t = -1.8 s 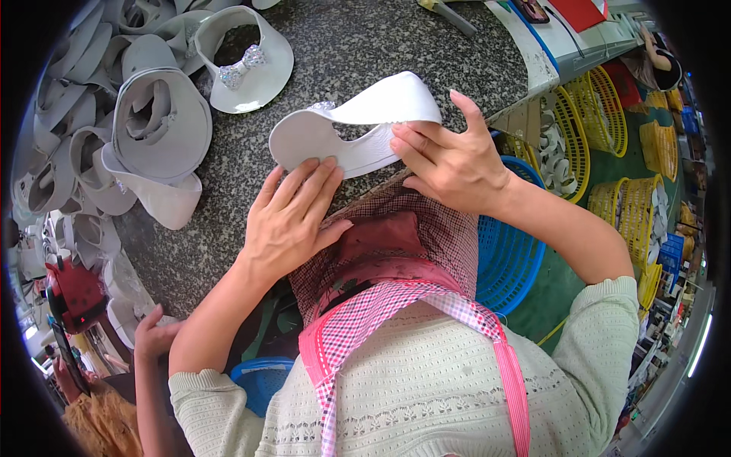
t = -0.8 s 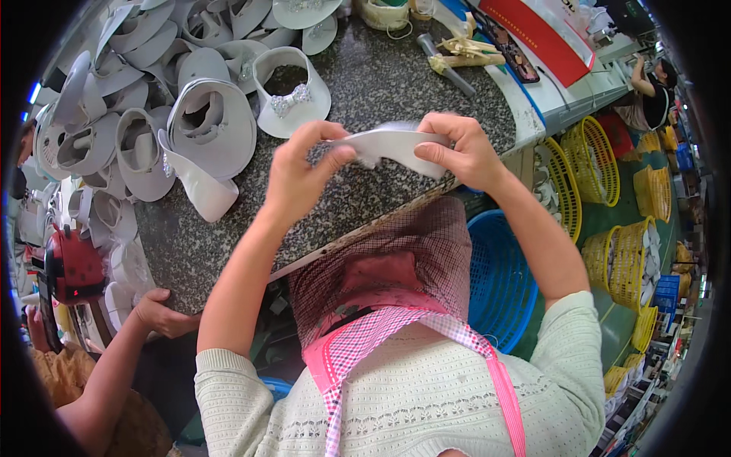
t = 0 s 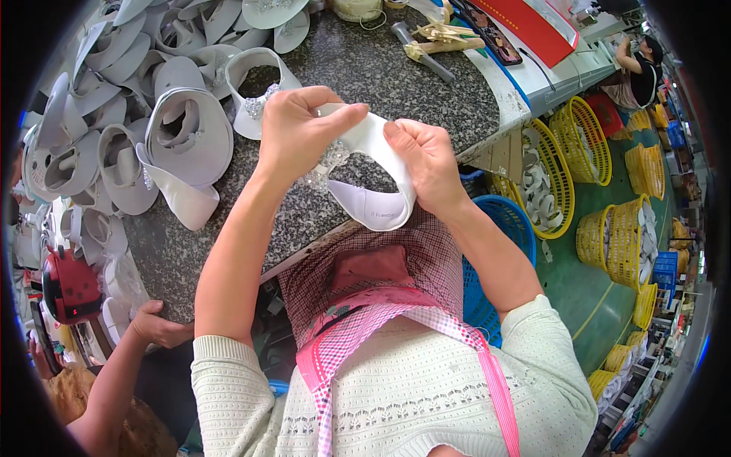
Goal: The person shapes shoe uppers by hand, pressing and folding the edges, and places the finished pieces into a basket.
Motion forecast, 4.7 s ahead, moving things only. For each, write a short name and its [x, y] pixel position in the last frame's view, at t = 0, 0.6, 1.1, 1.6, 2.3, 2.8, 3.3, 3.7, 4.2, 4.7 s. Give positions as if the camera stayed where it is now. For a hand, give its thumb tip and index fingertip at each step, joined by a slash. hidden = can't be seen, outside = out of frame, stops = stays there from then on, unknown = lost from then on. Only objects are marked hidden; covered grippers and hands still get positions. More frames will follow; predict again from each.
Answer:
white shoe upper with rhinestone bow: [363, 166] [344, 156] [364, 159] [379, 149] [385, 160] [393, 154] [388, 135] [404, 167] [325, 140] [330, 141]
left hand: [356, 111]/[346, 116] [287, 134]/[319, 132] [305, 131]/[334, 144] [318, 115]/[348, 130] [333, 113]/[351, 120] [349, 118]/[380, 129] [329, 69]/[353, 65] [383, 168]/[414, 70] [275, 102]/[304, 68] [282, 93]/[291, 84]
right hand: [385, 129]/[381, 155] [391, 112]/[380, 129] [409, 128]/[399, 143] [440, 139]/[421, 164] [444, 169]/[419, 179] [430, 155]/[404, 167] [436, 193]/[415, 184] [430, 200]/[406, 192] [399, 187]/[366, 194] [417, 207]/[351, 203]

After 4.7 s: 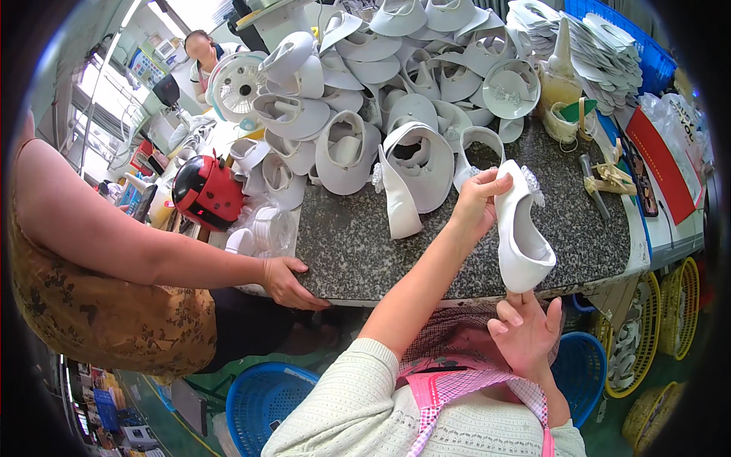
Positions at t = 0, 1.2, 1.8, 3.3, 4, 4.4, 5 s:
white shoe upper with rhinestone bow: [522, 226] [503, 228] [493, 230] [666, 341] [662, 354] hidden hidden
white shoe upper with rhinestone bow: [480, 158] [480, 158] [480, 158] [480, 158] [480, 158] [479, 158] [556, 227]
left hand: [508, 175]/[511, 171] [487, 178]/[494, 170] [505, 188]/[517, 175] [503, 166]/[503, 159] [479, 163]/[477, 155] [477, 184]/[478, 152] [532, 271]/[558, 250]
right hand: [560, 296]/[524, 275] [537, 280]/[515, 273] [487, 300]/[499, 283] [667, 358]/[667, 342] [664, 368]/[662, 354] [588, 377]/[581, 378] [620, 299]/[603, 275]

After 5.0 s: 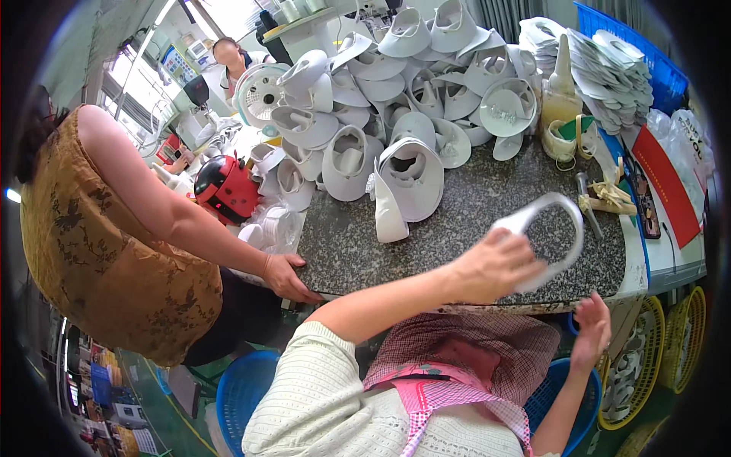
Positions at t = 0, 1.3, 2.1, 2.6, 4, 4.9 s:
white shoe upper with rhinestone bow: [539, 240] [531, 279] [532, 280] [526, 271] [484, 233] [483, 224]
left hand: [514, 282]/[539, 262] [505, 306]/[510, 299] [504, 305]/[511, 298] [510, 308]/[514, 302] [485, 279]/[483, 280] [472, 281]/[481, 264]
right hand: [609, 321]/[595, 295] [584, 270]/[570, 277] [583, 280]/[567, 273] [587, 268]/[568, 272] [542, 255]/[529, 246] [493, 275]/[492, 267]

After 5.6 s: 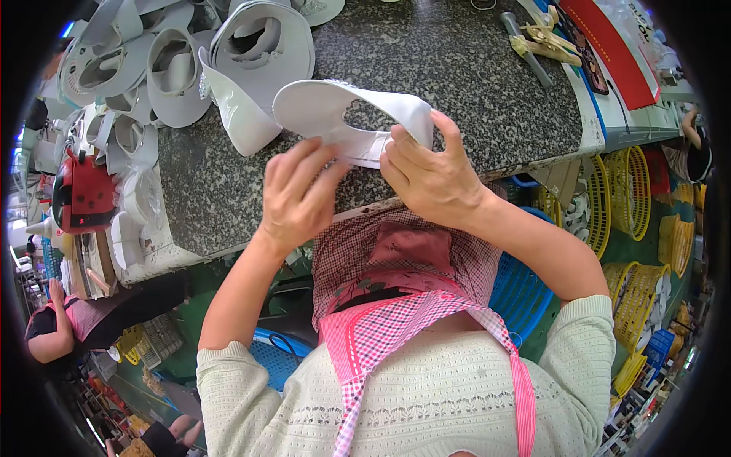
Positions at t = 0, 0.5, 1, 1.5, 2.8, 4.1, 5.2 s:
white shoe upper with rhinestone bow: [354, 123] [372, 87] [402, 91] [407, 102] [429, 101] stops
left hand: [320, 178]/[336, 162] [304, 112]/[285, 72] [372, 20]/[372, 24] [365, 35]/[366, 37] [396, 150]/[411, 136] [413, 127]/[413, 120] [419, 144]/[427, 137]
right hand: [397, 172]/[393, 161] [413, 128]/[414, 126] [472, 136]/[443, 132] [462, 140]/[445, 136] [438, 165]/[434, 151] [433, 171]/[429, 154] [440, 177]/[447, 173]

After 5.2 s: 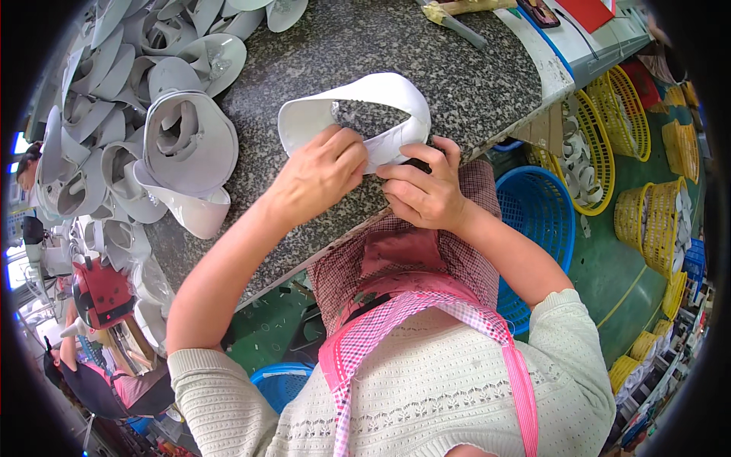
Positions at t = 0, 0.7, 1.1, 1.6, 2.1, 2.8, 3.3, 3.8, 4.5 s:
white shoe upper with rhinestone bow: [354, 121] [346, 110] [345, 113] [335, 99] [346, 104] [352, 111] [357, 106] [359, 110] [370, 120]
left hand: [357, 169]/[361, 160] [352, 141]/[354, 134] [357, 155]/[362, 141] [370, 144]/[363, 136] [357, 122]/[358, 119] [362, 131]/[363, 126] [357, 111]/[359, 107] [369, 152]/[371, 136] [365, 169]/[375, 148]
right hand: [391, 192]/[395, 188] [385, 185]/[390, 180] [382, 183]/[376, 167] [380, 140]/[376, 136] [392, 146]/[392, 140] [395, 160]/[387, 153] [395, 163]/[391, 156] [398, 166]/[395, 158] [416, 172]/[404, 135]

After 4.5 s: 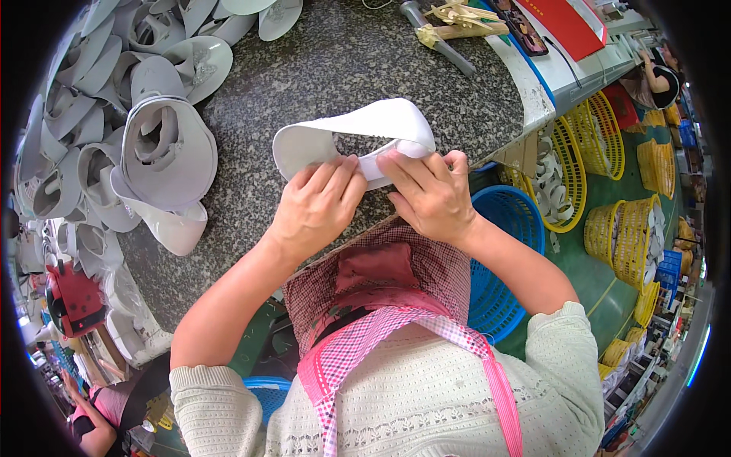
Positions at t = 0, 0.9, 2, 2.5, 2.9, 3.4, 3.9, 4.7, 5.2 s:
white shoe upper with rhinestone bow: [354, 142] [354, 141] [344, 134] [340, 127] [315, 125] [353, 148] [363, 132] [453, 205] [623, 210]
left hand: [346, 191]/[358, 170] [340, 192]/[349, 176] [305, 199]/[324, 180] [302, 195]/[319, 179] [225, 98]/[265, 66] [298, 54]/[303, 69] [330, 131]/[355, 113] [441, 228]/[444, 206] [133, 197]/[93, 199]
right hand: [396, 195]/[387, 159] [395, 192]/[372, 159] [395, 160]/[386, 154] [388, 147]/[389, 149] [412, 134]/[381, 134] [407, 148]/[394, 159] [468, 106]/[400, 115] [493, 147]/[467, 130] [636, 233]/[625, 226]

